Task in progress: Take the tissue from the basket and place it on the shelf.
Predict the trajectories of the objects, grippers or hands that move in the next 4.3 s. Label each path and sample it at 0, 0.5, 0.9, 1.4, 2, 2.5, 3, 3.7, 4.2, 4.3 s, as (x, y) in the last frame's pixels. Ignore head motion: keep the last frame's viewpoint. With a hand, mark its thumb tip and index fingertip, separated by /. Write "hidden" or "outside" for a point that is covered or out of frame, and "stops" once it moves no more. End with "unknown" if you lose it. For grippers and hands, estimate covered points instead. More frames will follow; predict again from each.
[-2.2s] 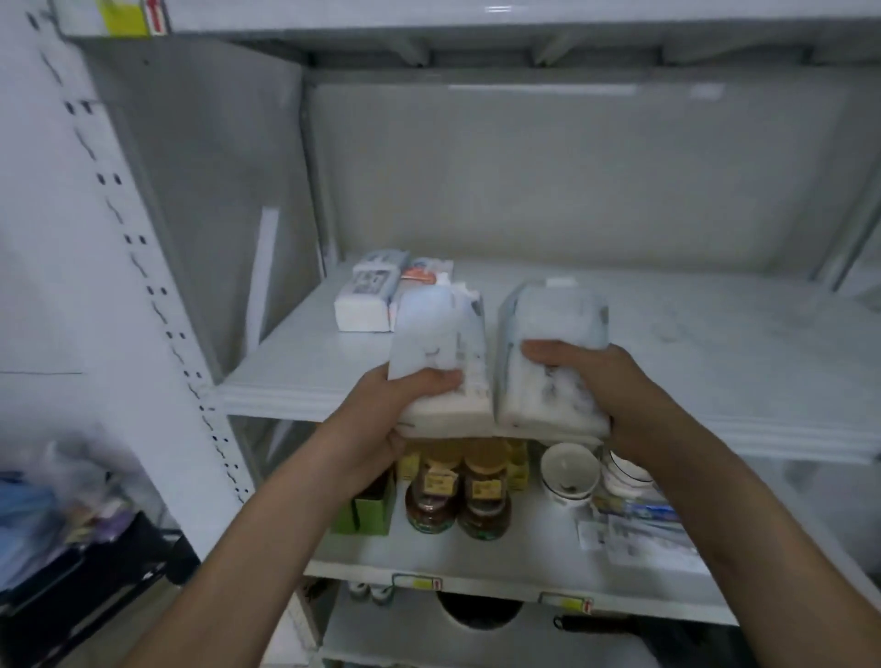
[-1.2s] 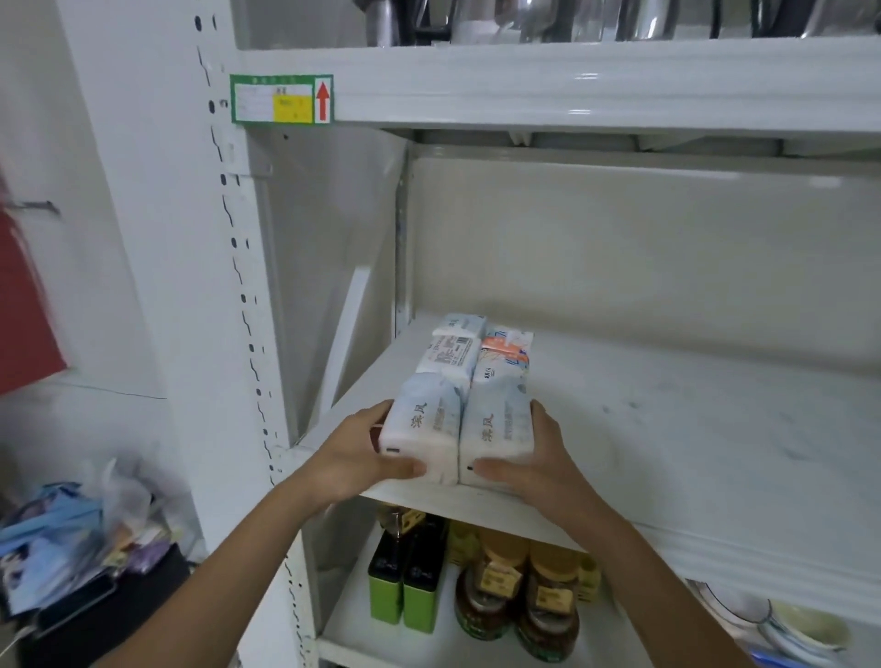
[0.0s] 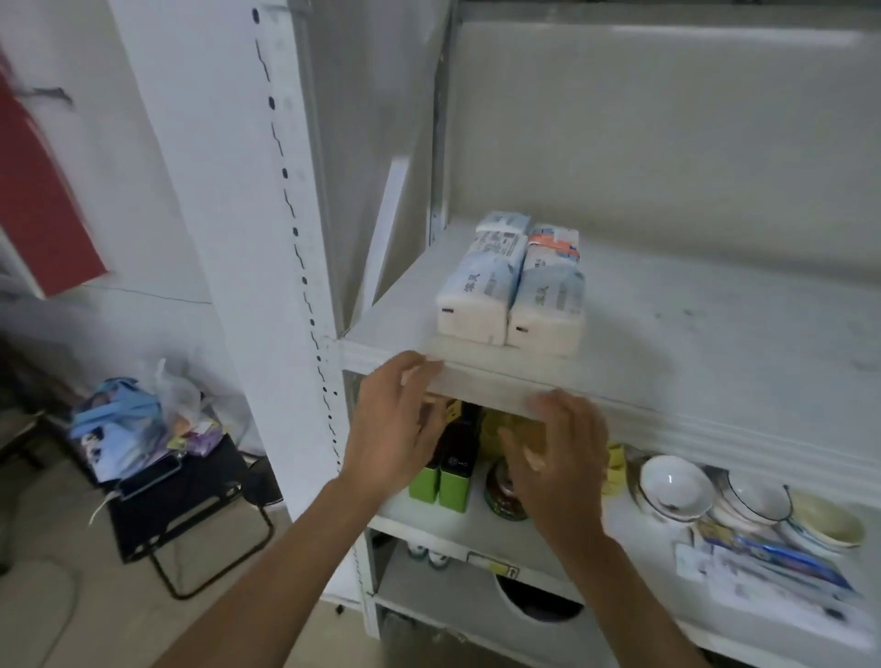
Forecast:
white tissue pack with barcode: hidden outside outside outside outside outside outside outside (356, 649) (331, 650)
pale blue and white tissue pack: hidden outside outside outside outside outside outside outside outside (415, 666)
left hand: (439, 399)/(432, 358) outside/(399, 654) outside outside outside outside outside outside outside outside
right hand: (508, 425)/(533, 400) outside outside outside outside outside outside outside outside (401, 653)/(406, 661)

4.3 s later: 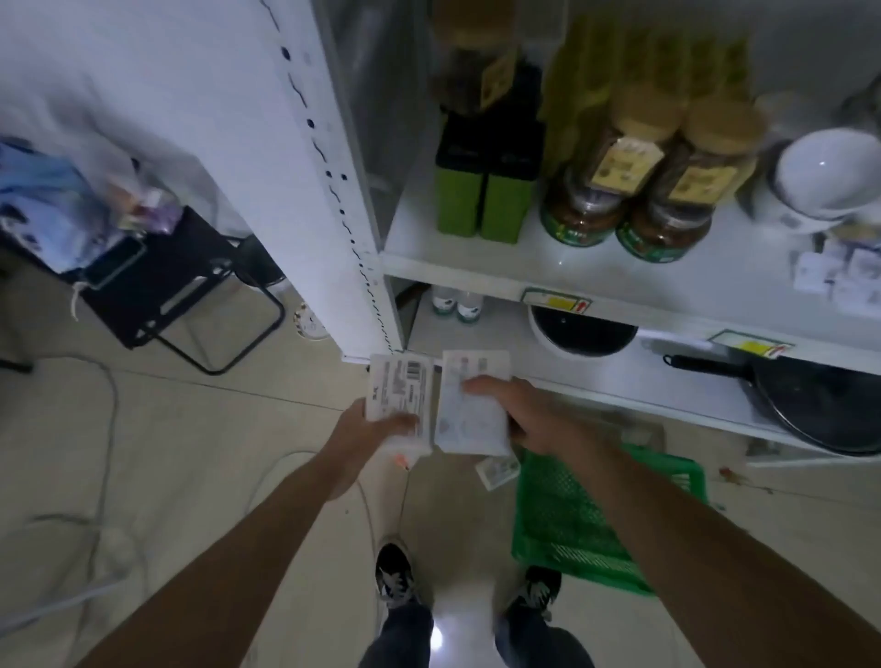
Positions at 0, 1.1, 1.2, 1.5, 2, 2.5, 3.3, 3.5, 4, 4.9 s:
white tissue pack with barcode: (399, 402) hidden hidden hidden hidden hidden hidden outside outside hidden
pale blue and white tissue pack: (474, 401) hidden hidden hidden outside hidden outside outside outside hidden

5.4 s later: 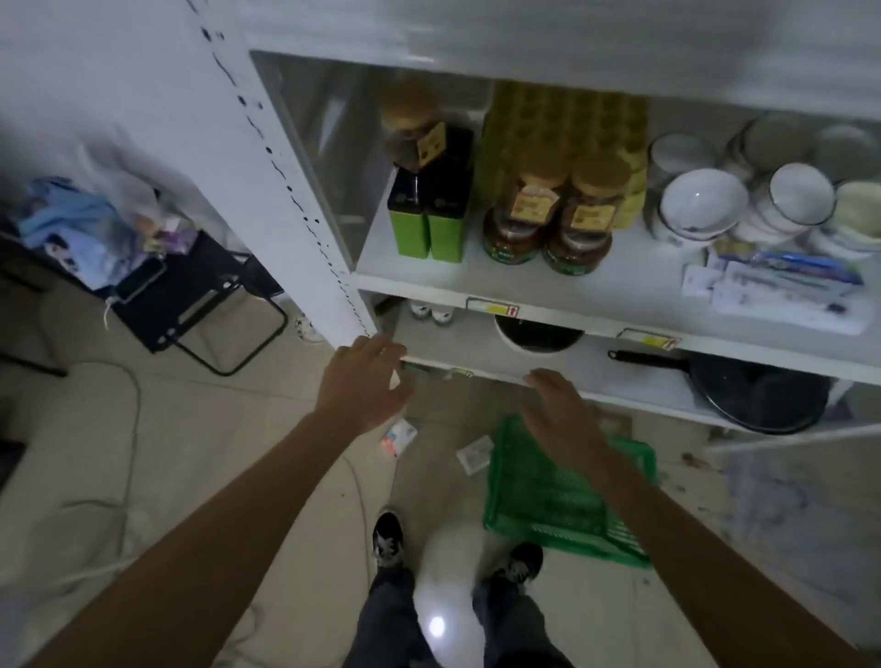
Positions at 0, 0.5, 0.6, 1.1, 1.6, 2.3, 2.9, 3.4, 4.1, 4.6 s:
orange, blue and white tissue pack: (398, 438) (398, 438) (398, 438) (398, 438) (403, 435) (415, 471) (415, 443) (413, 411) (401, 335) (377, 183)
white tissue pack with barcode: (475, 455) (475, 455) (475, 455) (475, 455) (478, 453) (445, 473) (446, 441) (453, 405) (478, 332) (567, 185)
left hand: (407, 378)/(399, 357) (395, 452)/(391, 441) (396, 462)/(392, 452) (399, 470)/(390, 460) (405, 453)/(387, 430) (422, 487)/(406, 477) (427, 457)/(423, 446) (427, 432)/(421, 418) (420, 366)/(425, 350) (403, 235)/(406, 217)
right hand: (524, 406)/(528, 383) (456, 478)/(455, 486) (453, 485)/(456, 492) (462, 472)/(468, 475) (470, 447)/(490, 464) (435, 481)/(455, 477) (436, 452)/(439, 445) (440, 418)/(446, 407) (456, 346)/(460, 333) (536, 209)/(528, 178)

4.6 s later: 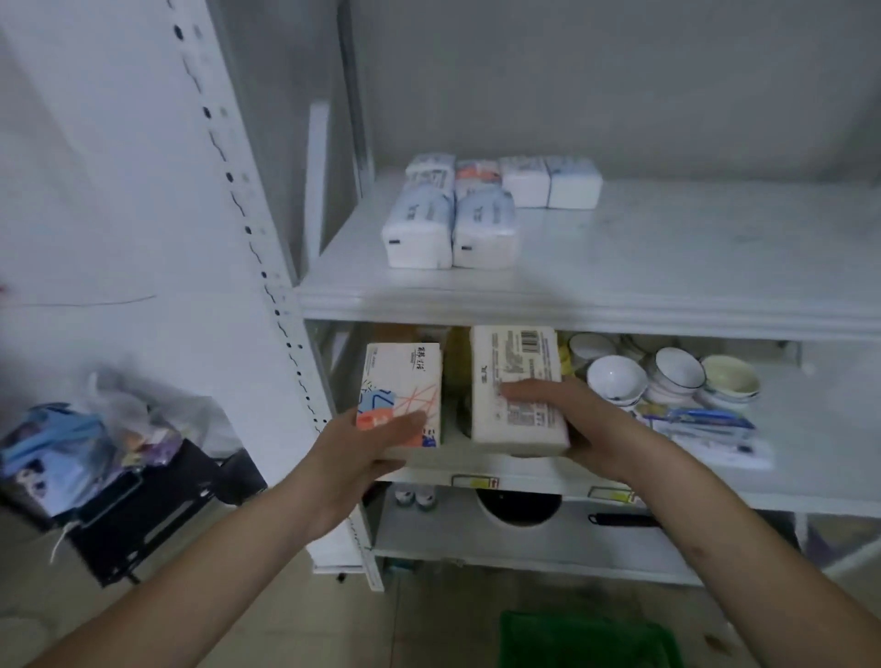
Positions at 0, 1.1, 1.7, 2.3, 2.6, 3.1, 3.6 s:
orange, blue and white tissue pack: (401, 394) (575, 239) (562, 225) (554, 204) (543, 196) stops
white tissue pack with barcode: (518, 387) (637, 241) (630, 231) (609, 214) (595, 198) (589, 192) (591, 171)
left hand: (423, 426)/(416, 413) (614, 246)/(552, 216) (568, 240)/(536, 231) (603, 262)/(572, 228) (595, 250)/(559, 216) (592, 222)/(570, 204) (520, 197)/(508, 178)
right hand: (503, 403)/(494, 383) (640, 213)/(629, 228) (635, 225)/(647, 207) (627, 247)/(627, 228) (614, 226)/(612, 212) (599, 221)/(599, 200) (561, 199)/(570, 187)

